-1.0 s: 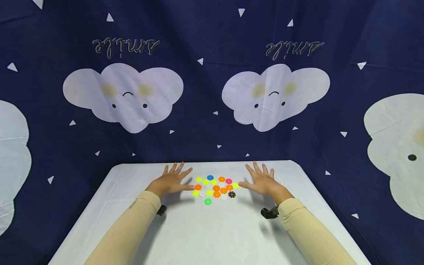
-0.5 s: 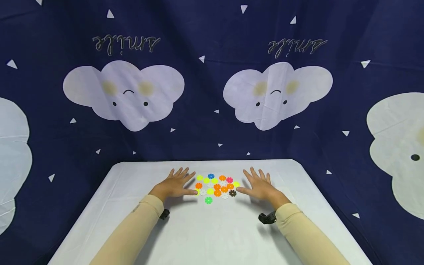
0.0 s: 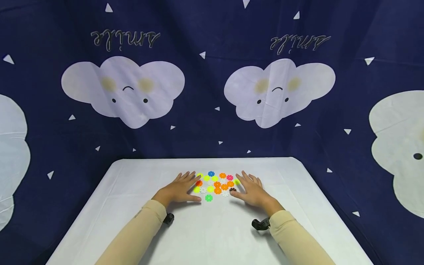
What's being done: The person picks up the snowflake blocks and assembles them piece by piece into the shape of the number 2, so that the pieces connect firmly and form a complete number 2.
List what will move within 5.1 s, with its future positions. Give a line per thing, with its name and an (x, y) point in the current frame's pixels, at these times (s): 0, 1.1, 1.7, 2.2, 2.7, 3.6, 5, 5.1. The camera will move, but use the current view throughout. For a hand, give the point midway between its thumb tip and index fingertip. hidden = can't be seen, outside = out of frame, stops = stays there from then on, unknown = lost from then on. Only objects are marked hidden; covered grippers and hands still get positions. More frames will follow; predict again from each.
green snowflake block: (209, 198) (209, 198) (210, 197) (208, 196) (210, 194) (214, 191) stops
left hand: (201, 188) (211, 200) (212, 198) (211, 199) (212, 195) (215, 192) stops
right hand: (234, 184) (225, 194) stops

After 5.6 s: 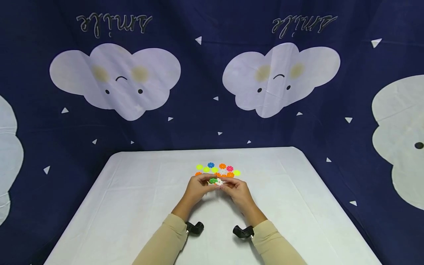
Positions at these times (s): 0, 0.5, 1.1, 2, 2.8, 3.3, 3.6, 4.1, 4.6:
green snowflake block: (213, 181) (209, 176) stops
white snowflake block: (219, 182) (215, 179) (211, 175) stops
brown snowflake block: hidden hidden (233, 181) (232, 181) (218, 179) (216, 179) stops
left hand: (219, 182) (216, 178) (211, 175) (210, 174) (211, 175) stops
right hand: (221, 183) (218, 180) (236, 180) (230, 182) (219, 181) (217, 181) stops

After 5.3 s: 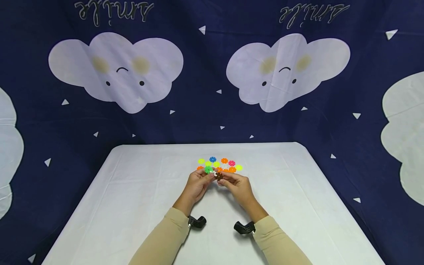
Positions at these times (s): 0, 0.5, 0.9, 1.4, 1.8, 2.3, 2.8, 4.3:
green snowflake block: (208, 170) (208, 170) (207, 171) (206, 172) (204, 171) (200, 168) stops
white snowflake block: (214, 173) (214, 173) (213, 173) (213, 174) (210, 172) (207, 170) (205, 168) (204, 168)
brown snowflake block: (219, 176) (219, 176) (218, 175) (218, 175) (217, 174) (213, 171) (210, 170) (209, 169)
right hand: (221, 178) (222, 177) (220, 177) (222, 178) (221, 179) (230, 170) (219, 177) (219, 175)

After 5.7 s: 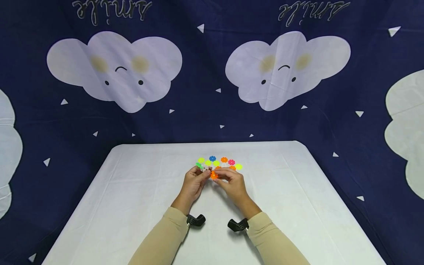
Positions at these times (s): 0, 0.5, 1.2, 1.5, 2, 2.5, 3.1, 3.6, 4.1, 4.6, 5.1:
right hand: (215, 177) (215, 177) (214, 179) (214, 178) (215, 177) (225, 170) (233, 166) (227, 171) (226, 172) (225, 171) (225, 175)

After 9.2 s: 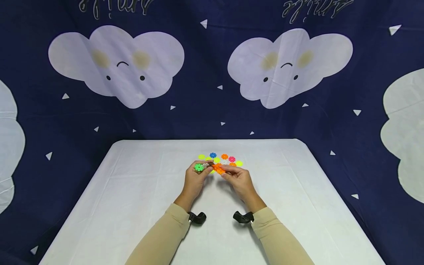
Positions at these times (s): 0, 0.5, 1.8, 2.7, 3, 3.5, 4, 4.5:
white snowflake block: (205, 166) (205, 167) (200, 169) (197, 168) stops
brown snowflake block: (211, 164) (210, 164) (204, 168) (201, 166) stops
orange snowflake block: (216, 168) (216, 167) (211, 168) (207, 166) stops
orange snowflake block: (221, 171) (222, 170) (217, 171) (214, 167) stops

